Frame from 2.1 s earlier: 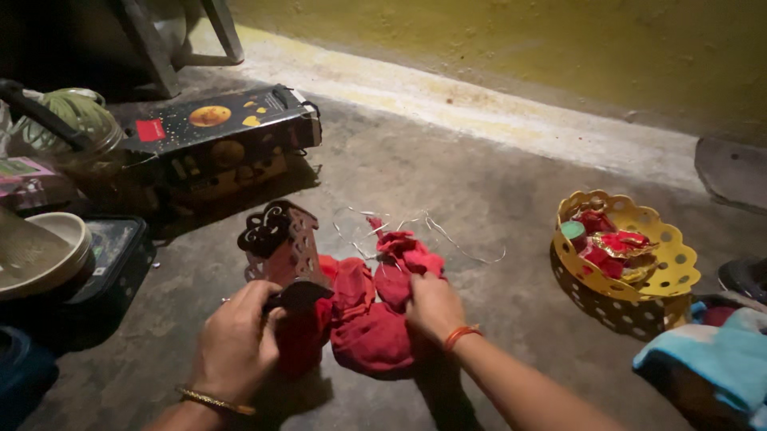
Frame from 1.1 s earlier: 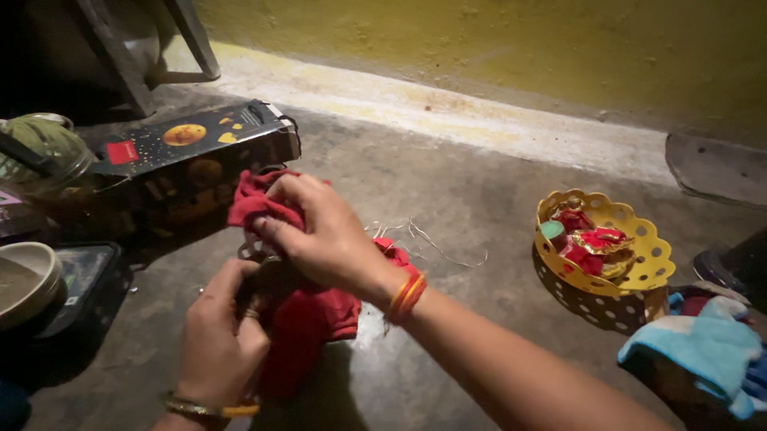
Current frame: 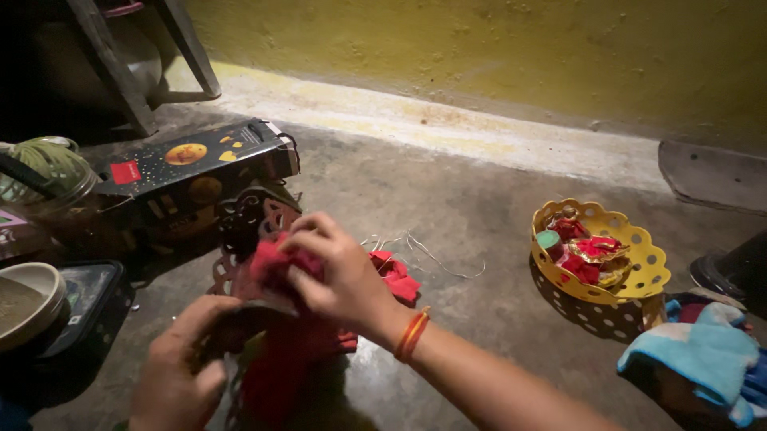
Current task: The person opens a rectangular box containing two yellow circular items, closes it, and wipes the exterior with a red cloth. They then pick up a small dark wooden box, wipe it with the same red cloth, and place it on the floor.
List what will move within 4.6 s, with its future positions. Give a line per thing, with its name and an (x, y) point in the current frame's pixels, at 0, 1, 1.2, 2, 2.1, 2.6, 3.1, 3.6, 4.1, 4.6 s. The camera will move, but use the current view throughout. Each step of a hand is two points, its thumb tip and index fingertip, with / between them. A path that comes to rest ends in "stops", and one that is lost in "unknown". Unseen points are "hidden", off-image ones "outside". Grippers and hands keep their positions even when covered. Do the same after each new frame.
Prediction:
small dark carved wooden box (miniature bed): (252, 263) (238, 227) (216, 228) (156, 261) (144, 248) (188, 257) (181, 251) (195, 217) (193, 241) (194, 215)
large dark red wiping cloth: (288, 311) (313, 280) (298, 285) (306, 291) (294, 284) (273, 313) (273, 340) (249, 357) (276, 323) (301, 296)
left hand: (220, 363)/(247, 308) (151, 245)/(99, 211) (128, 210)/(79, 205) (40, 244)/(101, 197) (62, 243)/(121, 203) (116, 237)/(163, 220) (112, 228)/(174, 201) (96, 213)/(161, 189) (102, 231)/(167, 200) (82, 228)/(156, 202)
right hand: (294, 274)/(289, 254) (320, 204)/(331, 194) (296, 205)/(309, 192) (296, 177)/(288, 165) (189, 268)/(192, 241) (231, 196)/(236, 189) (207, 207)/(213, 195) (229, 268)/(233, 252) (274, 186)/(283, 175) (183, 276)/(185, 254)

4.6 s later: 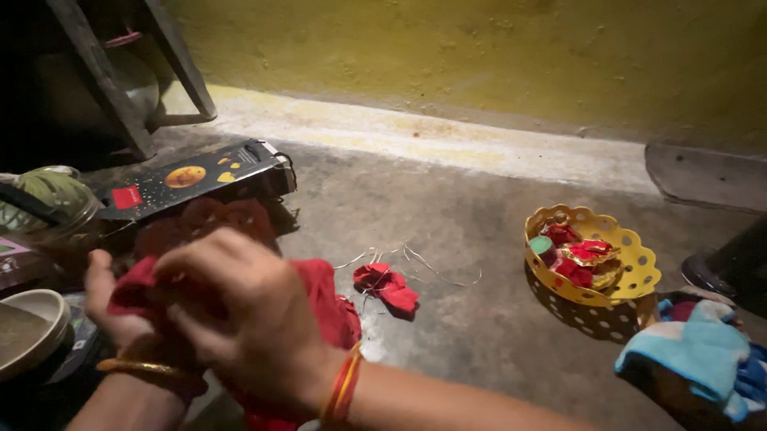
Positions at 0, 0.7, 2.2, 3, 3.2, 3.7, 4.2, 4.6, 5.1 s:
small dark carved wooden box (miniature bed): (192, 233) (177, 246) (132, 228) (145, 218) (141, 228) (147, 241) (150, 243) (158, 257) (152, 218)
large dark red wiping cloth: (294, 305) (237, 395) (234, 388) (267, 379) (259, 390) (258, 365) (262, 368) (250, 375) (259, 384)
left hand: (84, 251)/(154, 223) (73, 252)/(148, 228) (76, 224)/(148, 219) (175, 256)/(121, 209) (182, 265)/(115, 215) (185, 269)/(80, 224) (187, 278)/(96, 213) (106, 249)/(170, 251) (201, 264)/(151, 211)
right hand: (181, 291)/(182, 270) (167, 312)/(178, 301) (167, 279)/(173, 267) (174, 247)/(184, 240) (183, 292)/(183, 288) (205, 260)/(194, 258) (192, 281)/(199, 271) (194, 299)/(197, 292) (180, 232)/(212, 228)

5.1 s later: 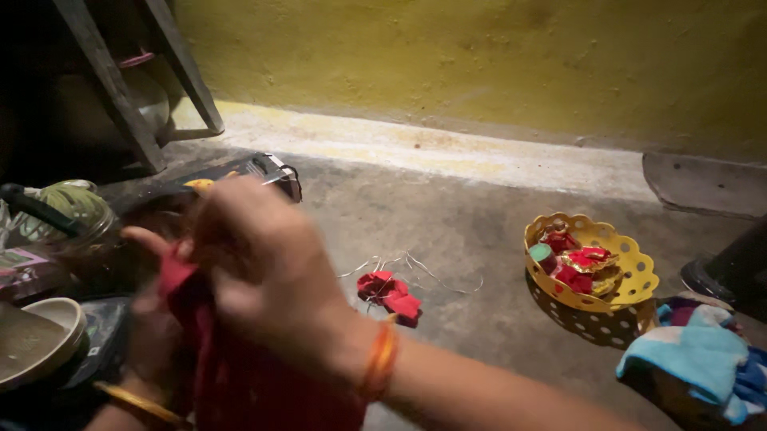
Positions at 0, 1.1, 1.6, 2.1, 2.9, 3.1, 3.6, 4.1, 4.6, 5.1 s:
small dark carved wooden box (miniature bed): (156, 227) (155, 237) hidden hidden (235, 283) (224, 271) (185, 289) (173, 261) (164, 262) (145, 272)
large dark red wiping cloth: (258, 383) (235, 372) (195, 321) (282, 294) (310, 325) (312, 318) (277, 336) (280, 364) (273, 370) (328, 378)
left hand: (203, 271)/(155, 221) (131, 239)/(183, 270) (249, 296)/(171, 224) (265, 317)/(187, 224) (281, 335)/(196, 224) (283, 320)/(162, 218) (230, 281)/(133, 220) (246, 310)/(124, 232) (233, 303)/(121, 232) (224, 301)/(91, 230)
right hand: (183, 239)/(213, 234) (224, 302)/(208, 282) (189, 280)/(174, 251) (172, 260)/(168, 231) (250, 197)/(243, 169) (288, 191)/(287, 176) (214, 231)/(205, 207) (206, 295)/(186, 278) (197, 295)/(190, 282) (238, 316)/(226, 289)

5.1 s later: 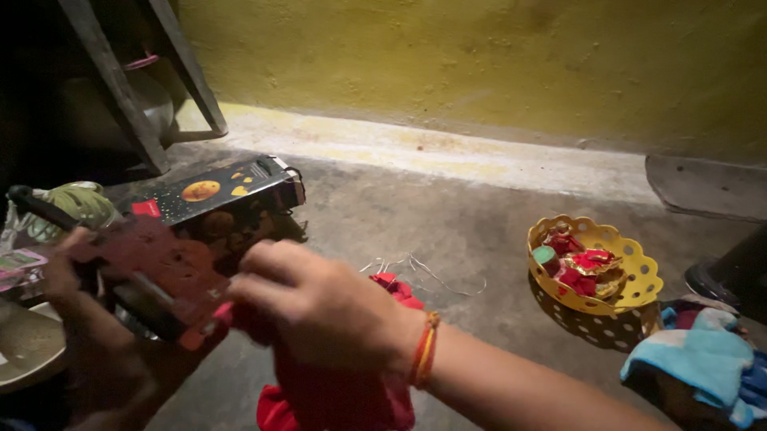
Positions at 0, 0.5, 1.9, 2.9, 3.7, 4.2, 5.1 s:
small dark carved wooden box (miniature bed): (156, 278) (148, 269) (165, 278) (153, 287) (179, 379) (176, 408) (154, 427)
large dark red wiping cloth: (336, 383) (288, 309) (295, 332) (216, 414) (423, 359) (406, 359) (406, 359)
left hand: (232, 306)/(105, 236) (119, 248)/(114, 269) (31, 275)/(57, 256) (70, 275)/(92, 265) (123, 375)/(146, 363) (136, 399)/(157, 378) (232, 430)/(250, 426)
right hand: (247, 321)/(236, 295) (313, 174)/(300, 161) (289, 231)/(284, 223) (182, 368)/(184, 346) (352, 359)/(359, 346) (245, 398)/(253, 366) (192, 389)/(203, 346)

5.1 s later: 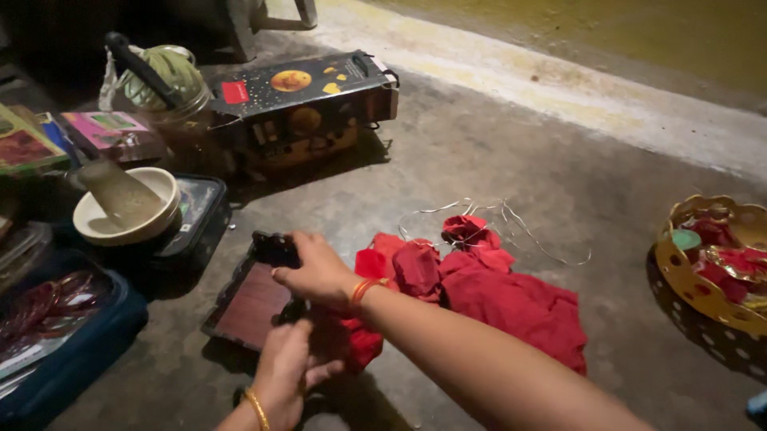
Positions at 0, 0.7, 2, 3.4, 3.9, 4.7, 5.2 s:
small dark carved wooden box (miniature bed): (258, 302) (254, 318) stops
bright red velvet cloth: (360, 323) (365, 312) (324, 243) (295, 278) (305, 270) (286, 245) (267, 228)
left hand: (306, 319)/(322, 319) (327, 265)/(326, 261) (285, 185)/(259, 142) (287, 236)/(280, 238) (279, 237)/(252, 221) (247, 214)/(240, 184) (213, 188)/(222, 161)
right hand: (275, 271)/(287, 234) (367, 283)/(382, 257) (330, 216)/(308, 217) (362, 227)/(348, 239) (355, 240)/(354, 222) (342, 235)/(350, 192) (344, 192)/(337, 167)

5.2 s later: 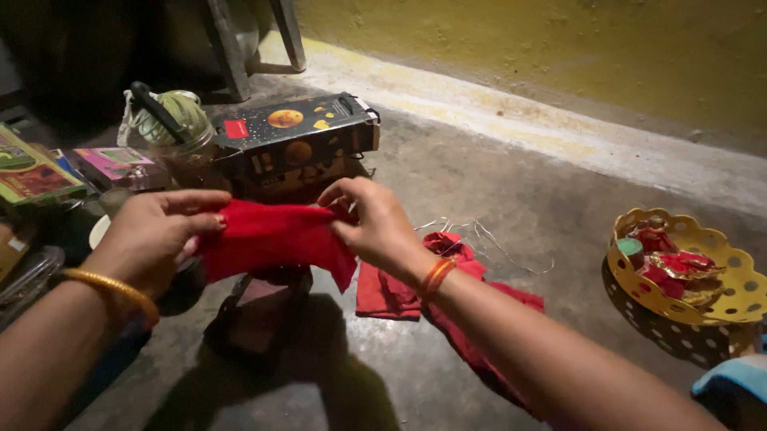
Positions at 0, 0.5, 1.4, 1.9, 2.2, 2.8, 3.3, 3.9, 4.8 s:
bright red velvet cloth: (278, 239) (263, 232) (286, 251) (309, 266) (330, 267) (319, 255) (245, 228) (271, 292) (269, 297)
left hand: (221, 220)/(229, 197) (181, 205)/(194, 188) (209, 189)/(211, 198) (305, 213)/(296, 211) (323, 245)/(315, 204) (296, 219)/(292, 203) (219, 231)/(229, 205) (212, 344)/(236, 321) (237, 354)/(245, 339)
right hand: (333, 219)/(326, 199) (315, 215)/(298, 198) (341, 179)/(345, 208) (308, 196)/(299, 225) (308, 216)/(301, 224) (328, 215)/(304, 197) (281, 233)/(258, 215) (256, 336)/(245, 324) (259, 365)/(253, 347)

